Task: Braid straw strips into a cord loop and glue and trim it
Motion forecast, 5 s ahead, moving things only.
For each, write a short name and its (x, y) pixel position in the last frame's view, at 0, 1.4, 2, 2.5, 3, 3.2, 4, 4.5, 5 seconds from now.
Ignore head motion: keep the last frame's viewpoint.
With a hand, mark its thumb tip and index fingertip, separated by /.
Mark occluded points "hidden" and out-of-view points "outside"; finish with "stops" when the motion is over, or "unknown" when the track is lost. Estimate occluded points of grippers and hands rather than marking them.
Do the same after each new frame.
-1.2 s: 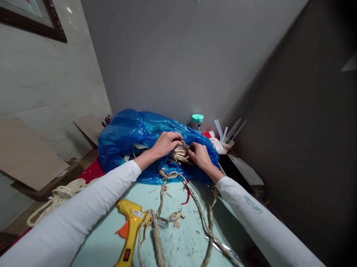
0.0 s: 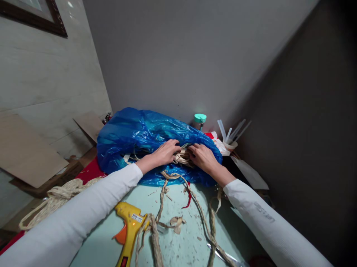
wide pale straw strip: hidden (188, 149) (189, 151) (208, 148) (241, 168) (225, 181) (220, 202) (235, 196) (199, 158)
left hand: (180, 156)/(182, 151) (175, 150)/(175, 144) (177, 154)/(179, 147) (175, 152)/(176, 144) (175, 155)/(175, 148) (175, 157)/(175, 150) (191, 156)/(191, 154) (192, 155)/(191, 149) (199, 153)/(193, 156)
right hand: (188, 155)/(189, 151) (193, 147)/(195, 145) (192, 153)/(195, 152) (228, 145)/(225, 146) (234, 142)/(234, 140) (209, 152)/(209, 152) (188, 152)/(190, 157) (204, 146)/(205, 150) (209, 123)/(209, 122)

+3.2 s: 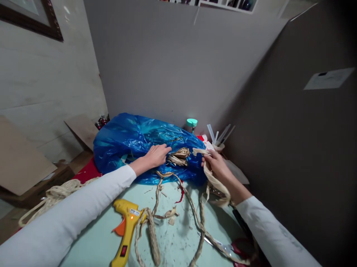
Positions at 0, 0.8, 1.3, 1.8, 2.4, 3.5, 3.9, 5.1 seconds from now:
wide pale straw strip: (213, 178) (207, 194) (220, 189) (190, 158) (186, 159) (192, 152) (187, 159) (186, 195)
left hand: (169, 158)/(169, 152) (183, 156)/(183, 155) (184, 155)/(183, 150) (190, 153)/(185, 156) (181, 157)/(180, 154) (181, 168)/(183, 160) (175, 167)/(176, 160) (169, 173)/(181, 168)
right hand: (199, 153)/(200, 153) (181, 152)/(182, 157) (194, 147)/(196, 150) (199, 127)/(199, 127) (191, 158)/(194, 165) (199, 157)/(203, 153) (199, 165)/(200, 166) (188, 224)/(191, 240)

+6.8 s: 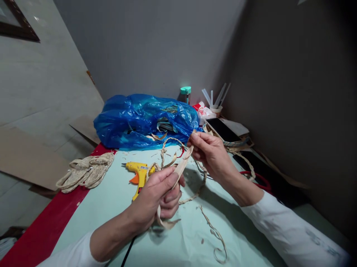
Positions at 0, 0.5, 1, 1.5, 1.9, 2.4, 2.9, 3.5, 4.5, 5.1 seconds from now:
wide pale straw strip: (181, 166) (196, 163) (201, 161) (210, 184) (195, 198) (175, 184) (174, 180) (161, 188) (162, 180) (187, 171)
left hand: (180, 172)/(182, 183) (192, 182)/(186, 200) (200, 185)/(186, 202) (209, 228)/(213, 204) (197, 167)/(190, 168) (173, 154)/(171, 157) (174, 155)/(172, 155) (174, 157)/(175, 157) (175, 159)/(177, 156) (186, 151)/(179, 143)
right hand: (189, 136)/(189, 148) (214, 120)/(210, 133) (221, 117)/(214, 130) (211, 122)/(209, 137) (184, 147)/(182, 151) (177, 155)/(175, 151) (179, 153)/(178, 150) (177, 159)/(177, 151) outside (179, 155)/(183, 152)

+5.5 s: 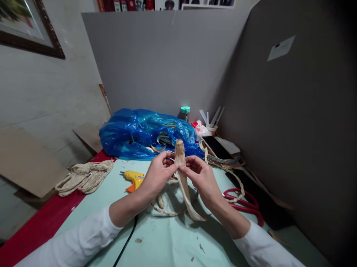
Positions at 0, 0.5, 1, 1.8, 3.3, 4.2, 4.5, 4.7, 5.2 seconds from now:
wide pale straw strip: (183, 182) (184, 185) (186, 189) (179, 166) (186, 185) (182, 194) (181, 193) (186, 193) (182, 198)
left hand: (183, 164)/(178, 160) (185, 170)/(182, 166) (186, 173)/(186, 171) (186, 162)/(183, 162) (188, 162)/(185, 161) (186, 172)/(186, 171) (184, 171)/(184, 169) (183, 171)/(182, 167) (186, 158)/(181, 165)
right hand: (178, 165)/(182, 164) (179, 167)/(182, 164) (182, 172)/(180, 164) (180, 169)/(183, 173) (181, 166)/(183, 166) (182, 172)/(179, 174) (182, 171)/(178, 173) (183, 167)/(184, 172) (181, 170)/(180, 174)

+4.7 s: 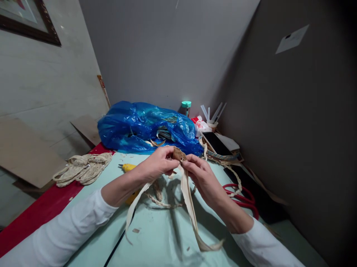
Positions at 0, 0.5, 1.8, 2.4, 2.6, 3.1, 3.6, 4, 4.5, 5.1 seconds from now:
wide pale straw strip: (185, 187) (181, 191) (177, 175) (175, 178) (176, 178) (176, 179) (172, 182) (169, 186) (153, 147) (156, 158)
left hand: (182, 165)/(182, 162) (186, 152)/(181, 159) (180, 146)/(175, 149) (179, 154)/(177, 154) (180, 156)/(177, 154) (179, 157)/(181, 152) (178, 146)/(173, 154) (175, 142)/(168, 151) (136, 116)/(137, 121) (157, 120)/(157, 131)
right hand: (182, 161)/(184, 166) (180, 164)/(180, 168) (179, 151)/(176, 158) (177, 154)/(179, 161) (177, 156)/(179, 160) (178, 155)/(180, 161) (173, 158)/(177, 157) (175, 162)/(175, 156) (165, 171)/(160, 174) (162, 131)/(156, 128)

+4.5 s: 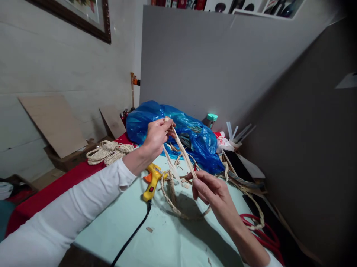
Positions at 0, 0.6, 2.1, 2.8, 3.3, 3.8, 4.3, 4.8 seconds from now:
wide pale straw strip: (183, 152) (188, 164) (187, 157) (204, 141) (202, 143) (210, 150) (208, 141) (195, 137)
left hand: (172, 119)/(173, 124) (197, 129)/(194, 139) (198, 139)/(191, 147) (198, 145)/(198, 151) (195, 151)/(197, 157) (204, 146)/(205, 144) (211, 140)/(211, 145) (205, 137)/(202, 152)
right hand: (193, 180)/(184, 180) (201, 141)/(193, 136) (193, 147)/(192, 158) (204, 144)/(198, 150) (202, 145)/(195, 148) (207, 142)/(205, 154) (201, 146)/(197, 157) (200, 150)/(194, 155)

